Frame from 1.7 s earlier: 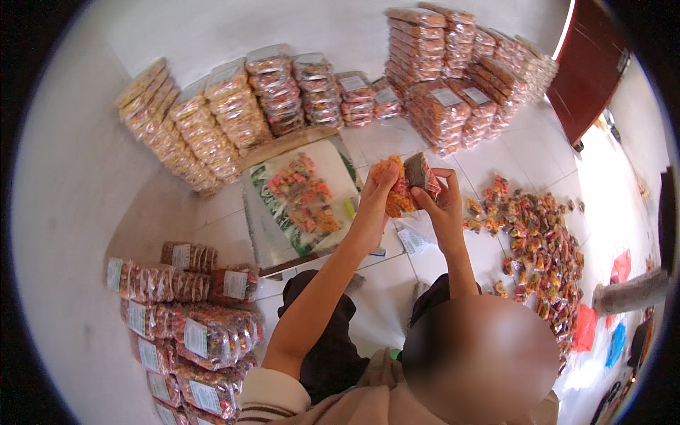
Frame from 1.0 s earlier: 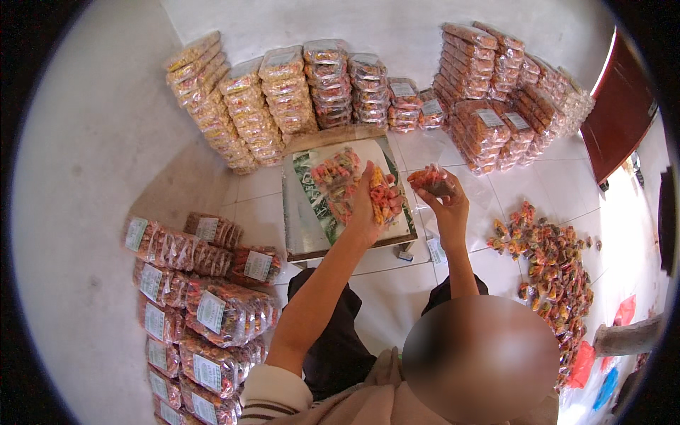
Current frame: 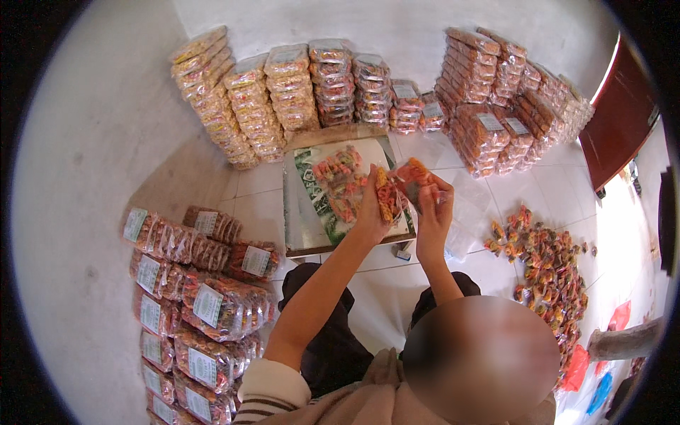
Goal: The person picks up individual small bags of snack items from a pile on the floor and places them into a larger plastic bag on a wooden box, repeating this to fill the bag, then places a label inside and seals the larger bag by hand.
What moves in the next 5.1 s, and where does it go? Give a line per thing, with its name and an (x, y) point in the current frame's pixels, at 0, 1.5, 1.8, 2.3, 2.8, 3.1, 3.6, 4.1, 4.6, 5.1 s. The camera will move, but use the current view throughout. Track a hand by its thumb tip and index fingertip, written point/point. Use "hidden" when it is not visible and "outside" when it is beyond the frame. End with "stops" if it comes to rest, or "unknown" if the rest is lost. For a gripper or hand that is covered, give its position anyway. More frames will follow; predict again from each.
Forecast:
bunch of small colorful snack packets: (403, 188) (373, 201) (373, 203) (378, 198) (382, 204) (376, 204) (379, 209) (415, 190) (392, 233) (411, 228)
left hand: (371, 166)/(398, 173) (349, 174)/(353, 170) (356, 179)/(366, 181) (369, 180)/(365, 172) (375, 183)/(373, 173) (367, 180)/(369, 174) (371, 187)/(372, 182) (371, 207)/(363, 194) (376, 218)/(389, 219) (369, 242)/(365, 215)
right hand: (423, 188)/(425, 176) (364, 215)/(378, 179) (365, 221)/(378, 184) (397, 195)/(395, 183) (387, 206)/(393, 184) (369, 221)/(384, 185) (371, 221)/(384, 189) (417, 202)/(435, 189) (383, 244)/(400, 221) (401, 233)/(420, 224)

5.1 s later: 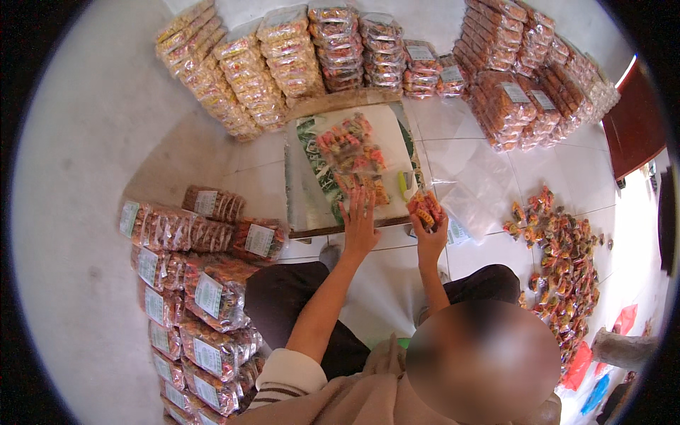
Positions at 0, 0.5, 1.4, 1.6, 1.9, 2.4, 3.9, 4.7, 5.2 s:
large clear plastic bag of snack packets: (355, 160) (344, 158) (341, 154) (346, 150) (341, 154) stops
bunch of small colorful snack packets: (425, 209) (393, 212) (378, 186) (376, 180) (369, 187) (373, 183) (365, 183) (363, 186) (360, 185)
left hand: (377, 222)/(373, 193) (374, 201)/(374, 186) (339, 179)/(321, 179) (355, 172)/(335, 168) (346, 166)/(329, 175) (364, 179)/(343, 180) (359, 167)/(329, 151) stops
right hand: (413, 215)/(435, 205) (388, 219)/(399, 209) (374, 193)/(389, 174) (370, 187)/(386, 169) (365, 191)/(378, 171) (371, 190)/(385, 170) (365, 180)/(368, 167) (365, 172)/(364, 164) (368, 192)/(372, 171)

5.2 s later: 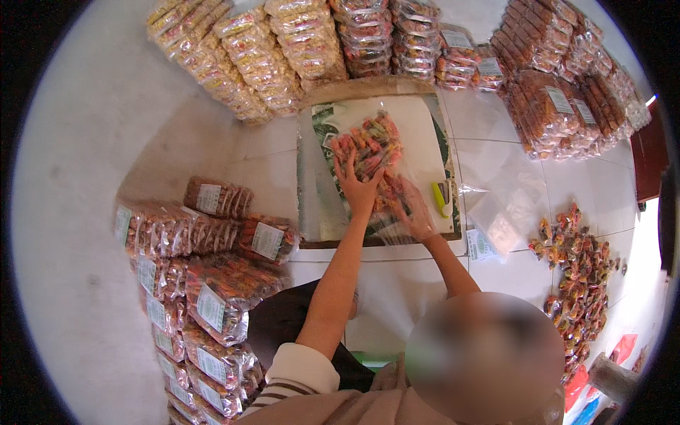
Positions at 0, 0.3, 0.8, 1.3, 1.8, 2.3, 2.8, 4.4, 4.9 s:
bunch of small colorful snack packets: hidden hidden hidden hidden hidden (540, 335) (540, 335) (617, 302) (616, 292)
left hand: (384, 168)/(355, 148) (389, 169)/(356, 147) (390, 172)/(352, 145) (514, 204)/(515, 181) (590, 288)/(591, 282) (594, 317)/(594, 313) (525, 326)/(535, 322) (614, 262)/(611, 244) (600, 292)/(609, 241)
right hand: (396, 201)/(403, 175) (402, 207)/(402, 177) (405, 220)/(407, 191) (537, 229)/(544, 213) (584, 291)/(582, 286) (577, 347)/(576, 343) (531, 341)/(539, 330) (622, 298)/(619, 284) (606, 273)/(609, 254)

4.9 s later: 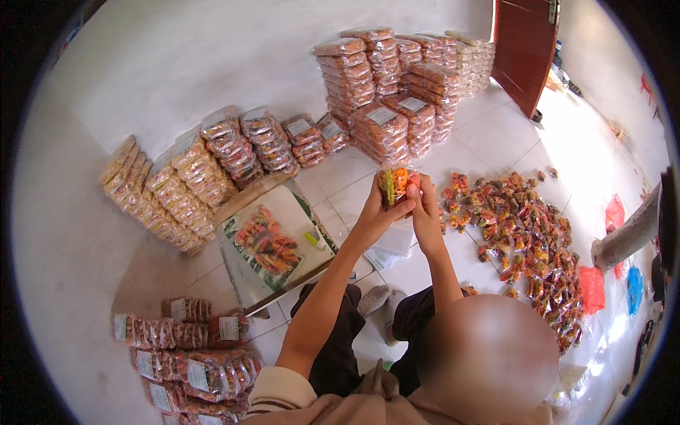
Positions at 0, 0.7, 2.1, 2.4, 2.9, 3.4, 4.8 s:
bunch of small colorful snack packets: (399, 187) (336, 200) (247, 227) (248, 242) (253, 249) (252, 252) (331, 279)
left hand: (409, 201)/(395, 170) (318, 197)/(329, 189) (230, 222)/(233, 211) (244, 226)/(237, 216) (247, 229)/(247, 224) (243, 231)/(248, 228) (307, 266)/(301, 253)
right hand: (406, 187)/(406, 176) (359, 202)/(358, 177) (261, 239)/(262, 213) (257, 227)/(252, 227) (266, 263)/(242, 235) (264, 264)/(250, 235) (327, 282)/(343, 276)

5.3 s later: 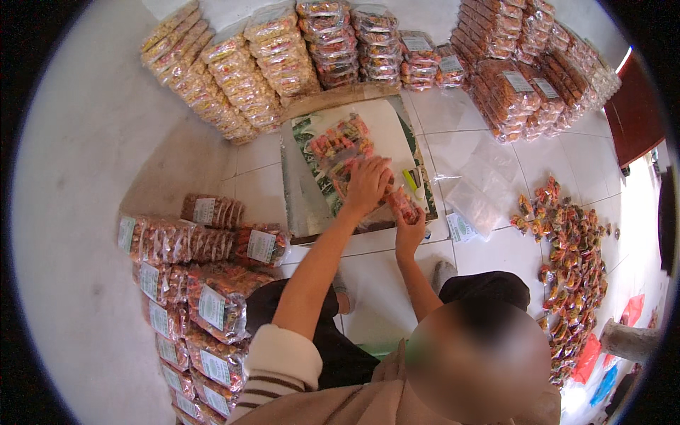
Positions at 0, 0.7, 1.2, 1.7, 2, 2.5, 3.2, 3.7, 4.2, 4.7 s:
large clear plastic bag of snack packets: (348, 161) (357, 178) (353, 180) (346, 178) (348, 178) (351, 180) (348, 178) stops
bunch of small colorful snack packets: (403, 205) (409, 198) (401, 201) (392, 205) (393, 205) (387, 190) (378, 182) (376, 179) hidden hidden
left hand: (391, 176)/(392, 162) (396, 178)/(401, 167) (401, 186)/(400, 180) (406, 187)/(401, 188) (410, 186)/(409, 185) (379, 174)/(380, 158) (361, 175)/(361, 158) (359, 172)/(358, 155) (356, 172)/(357, 156) (357, 170)/(347, 155)
right hand: (399, 208)/(415, 205) (402, 204)/(422, 197) (395, 209)/(412, 192) (389, 211)/(404, 193) (393, 203)/(408, 193) (390, 197)/(397, 187) (382, 216)/(385, 211) (379, 196)/(377, 184) (361, 188)/(365, 177) (374, 201)/(378, 197)

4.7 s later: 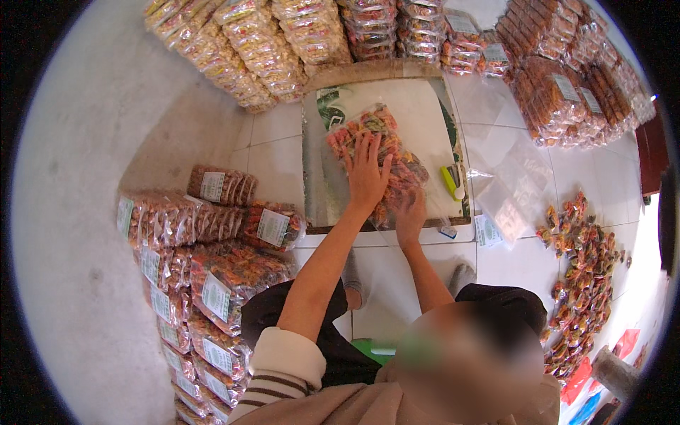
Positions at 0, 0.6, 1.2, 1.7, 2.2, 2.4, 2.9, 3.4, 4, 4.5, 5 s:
left hand: (390, 157)/(380, 138) (392, 155)/(381, 135) (399, 160)/(390, 137) (414, 171)/(417, 148) (404, 163)/(404, 142) (354, 170)/(337, 160) (380, 186)/(357, 175) (379, 184)/(351, 176) (377, 172)/(356, 179) (383, 175)/(354, 186) (389, 175)/(383, 149)
right hand: (404, 193)/(409, 189) (406, 215)/(418, 206) (399, 208)/(405, 200) (417, 194)/(431, 182) (415, 197)/(427, 177) (406, 222)/(419, 201) (389, 209)/(392, 197) (386, 195)/(390, 189) (397, 196)/(400, 192) (407, 189)/(413, 181) (402, 180)/(407, 170)

